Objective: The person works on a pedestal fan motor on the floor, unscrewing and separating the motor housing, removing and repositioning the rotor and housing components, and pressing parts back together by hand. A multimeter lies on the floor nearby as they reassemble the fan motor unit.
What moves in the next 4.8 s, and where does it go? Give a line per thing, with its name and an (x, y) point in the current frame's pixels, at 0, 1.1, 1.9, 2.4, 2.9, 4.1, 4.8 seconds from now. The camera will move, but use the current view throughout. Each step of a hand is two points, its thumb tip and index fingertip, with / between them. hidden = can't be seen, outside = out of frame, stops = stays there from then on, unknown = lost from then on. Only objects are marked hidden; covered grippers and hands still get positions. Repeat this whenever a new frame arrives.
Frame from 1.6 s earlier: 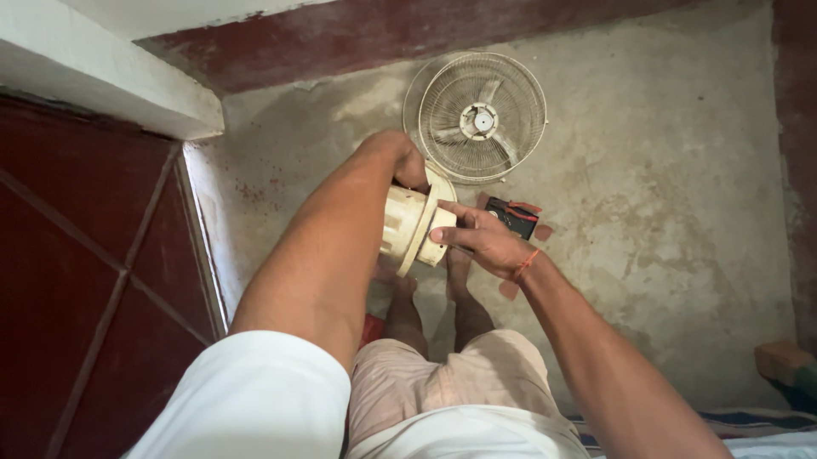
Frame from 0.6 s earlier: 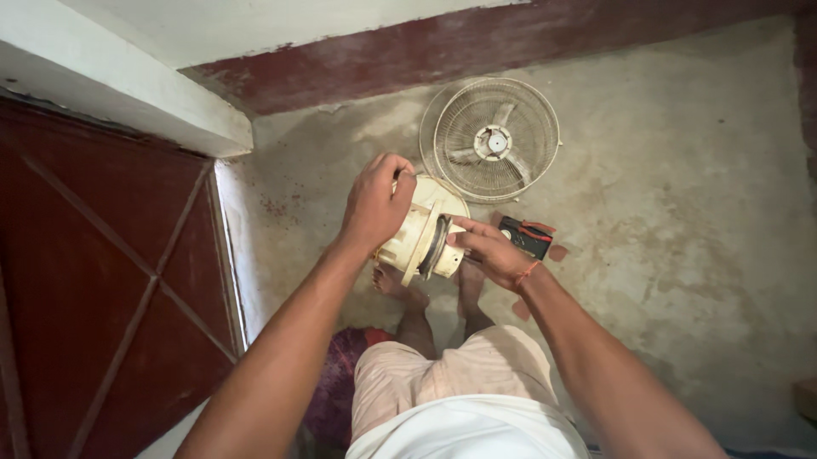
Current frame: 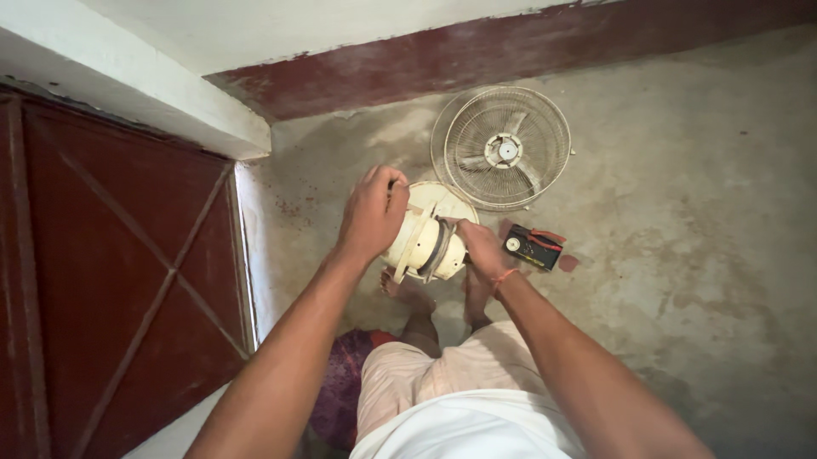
cream motor cover wrapped with orange wire: (407, 240) (405, 242) (397, 226) (389, 219) (392, 217) (390, 225) (398, 227)
left hand: (401, 185)/(400, 182) (395, 191)/(392, 183) (338, 221)/(352, 225) (409, 267)/(408, 274) (423, 267)/(430, 275) (428, 284)/(440, 285) (415, 275)/(427, 281)
right hand: (457, 222)/(438, 222) (453, 216)/(433, 227) (456, 220)/(441, 235) (457, 214)/(443, 230) (459, 211)/(443, 228) (461, 216)/(447, 237) (457, 218)/(449, 239)

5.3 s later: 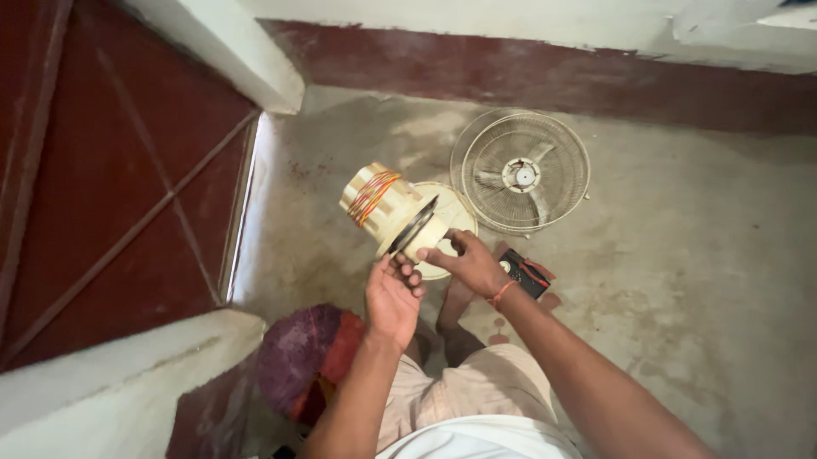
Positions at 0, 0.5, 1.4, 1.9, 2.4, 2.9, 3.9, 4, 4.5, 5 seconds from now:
cream motor cover wrapped with orange wire: (383, 204) (384, 207) (397, 192) (392, 190) (391, 191) (392, 189) (395, 192) (396, 192) (395, 191) (379, 180)
cream fan motor with shaft: (424, 235) (424, 237) (439, 225) (434, 222) (434, 220) (433, 223) (437, 226) (437, 226) (438, 225) (421, 226)
left hand: (385, 256)/(397, 263) (409, 262)/(416, 259) (422, 254)/(429, 249) (418, 256)/(427, 249) (421, 249)/(425, 243) (384, 225)/(398, 221) (385, 238)/(413, 239) (385, 238)/(422, 241) (384, 239)/(430, 241) (371, 237)/(411, 237)
right hand: (424, 254)/(426, 243) (427, 259)/(446, 257) (447, 243)/(456, 243) (447, 237)/(449, 234) (441, 239)/(450, 234) (427, 240)/(434, 232) (435, 239)/(434, 229) (436, 238)/(435, 229) (442, 242)/(440, 231) (422, 252)/(428, 235)

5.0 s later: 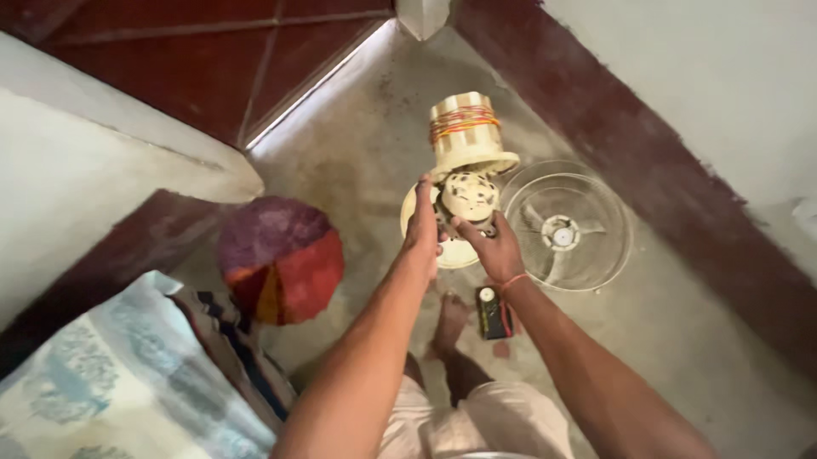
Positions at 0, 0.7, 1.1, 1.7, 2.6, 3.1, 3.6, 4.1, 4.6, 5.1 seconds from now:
small silver nut and washer: hidden hidden hidden hidden hidden hidden (542, 212) (583, 234) (617, 316) (687, 354)
left hand: (421, 176)/(448, 205) (435, 166)/(450, 204) (441, 170)/(462, 208) (425, 166)/(457, 202) (426, 178)/(460, 214) (419, 192)/(455, 225) (437, 239)/(428, 211) (505, 196)/(521, 169) (549, 289)/(566, 258) (662, 353)/(664, 334)
right hand: (456, 218)/(467, 211) (453, 212)/(462, 201) (459, 205)/(461, 193) (455, 209)/(463, 197) (462, 209)/(480, 193) (537, 183)/(507, 202) (629, 208)/(542, 184) (637, 237)/(585, 189) (624, 338)/(619, 274) (735, 359)/(716, 333)

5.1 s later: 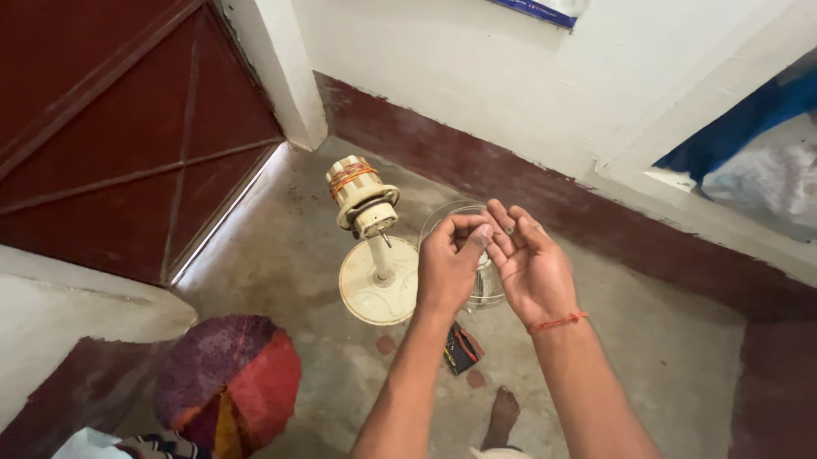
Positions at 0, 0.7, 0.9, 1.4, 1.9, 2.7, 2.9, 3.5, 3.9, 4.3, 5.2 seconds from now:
small silver nut and washer: (508, 231) (541, 224) (552, 222) hidden hidden hidden hidden hidden hidden hidden (555, 219)
left hand: (488, 229)/(487, 221) (528, 233)/(530, 232) (528, 229)/(531, 225) (527, 225)/(534, 222) (519, 217)/(524, 217) (534, 219)/(535, 217) (531, 210)/(538, 214) (541, 210)/(537, 211) (541, 211)/(539, 214) (544, 216)/(540, 219) (533, 226)/(530, 229)
right hand: (528, 219)/(513, 211) (559, 219)/(543, 207) (572, 215)/(556, 198) (561, 215)/(553, 201) (555, 219)/(550, 202) (565, 215)/(563, 201) (569, 204)/(568, 197) (571, 199)/(560, 189) (573, 197)/(557, 189) (573, 209)/(555, 206) (640, 191)/(544, 194)

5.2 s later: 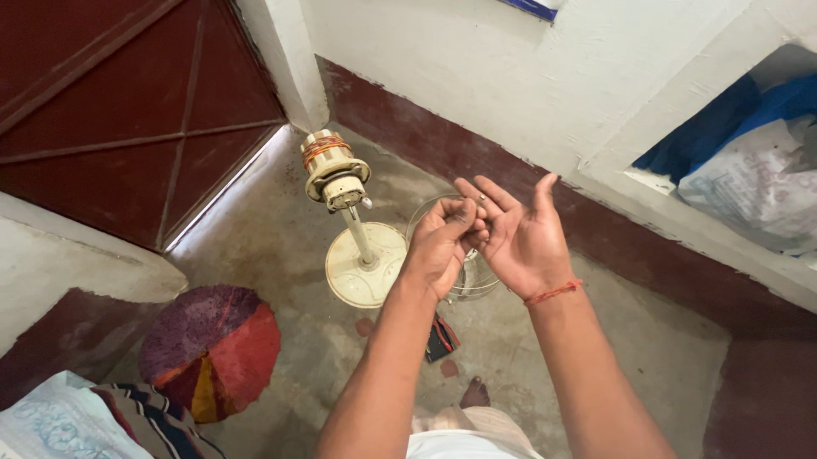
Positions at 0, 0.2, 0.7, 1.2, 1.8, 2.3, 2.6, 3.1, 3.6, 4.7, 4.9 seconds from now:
small dark metal bolt: (477, 200) (465, 199) (468, 202) hidden hidden hidden (493, 217) (472, 209) (452, 221) (500, 260) (486, 263)
small silver nut and washer: (483, 198) (468, 196) (472, 198) hidden hidden hidden (486, 221) (465, 211) (446, 223) (494, 263) (480, 266)
left hand: (464, 204)/(465, 208) (457, 201)/(456, 204) (462, 200)/(459, 206) (462, 201)/(458, 206) (460, 201)/(456, 205) (480, 214)/(476, 217) (395, 193)/(456, 192) (372, 196)/(462, 175) (356, 198)/(448, 184) (390, 257)/(469, 224) (382, 255)/(457, 226)
right hand: (558, 173)/(477, 174) (566, 186)/(488, 186) (565, 184)/(488, 189) (566, 190)/(492, 196) (556, 186)/(486, 198) (490, 204)/(469, 202) (514, 199)/(488, 185) (550, 194)/(458, 175) (533, 211)/(442, 186) (578, 235)/(483, 227) (559, 240)/(470, 230)

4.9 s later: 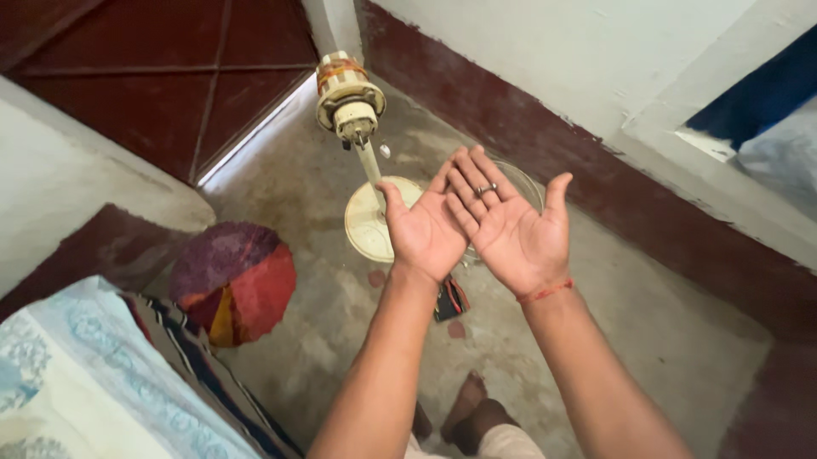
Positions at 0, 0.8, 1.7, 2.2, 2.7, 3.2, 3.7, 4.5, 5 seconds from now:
small dark metal bolt: (485, 190) (449, 247) (441, 261) hidden hidden hidden hidden hidden hidden
small silver nut and washer: (479, 193) (446, 248) hidden hidden hidden hidden hidden hidden hidden
left hand: (376, 175)/(461, 151) (392, 237)/(437, 227) (395, 252)/(432, 244) (393, 270)/(426, 262) (389, 268)/(424, 258) (382, 233)/(425, 218) (355, 205)/(415, 180) (265, 185)/(345, 143) (279, 152)/(349, 122)
right hand: (573, 169)/(471, 150) (489, 241)/(443, 229) (448, 258)/(437, 247) (444, 273)/(441, 271) (460, 263)/(441, 262) (476, 234)/(434, 222) (495, 194)/(427, 178) (458, 158)/(366, 140) (434, 118)/(361, 113)

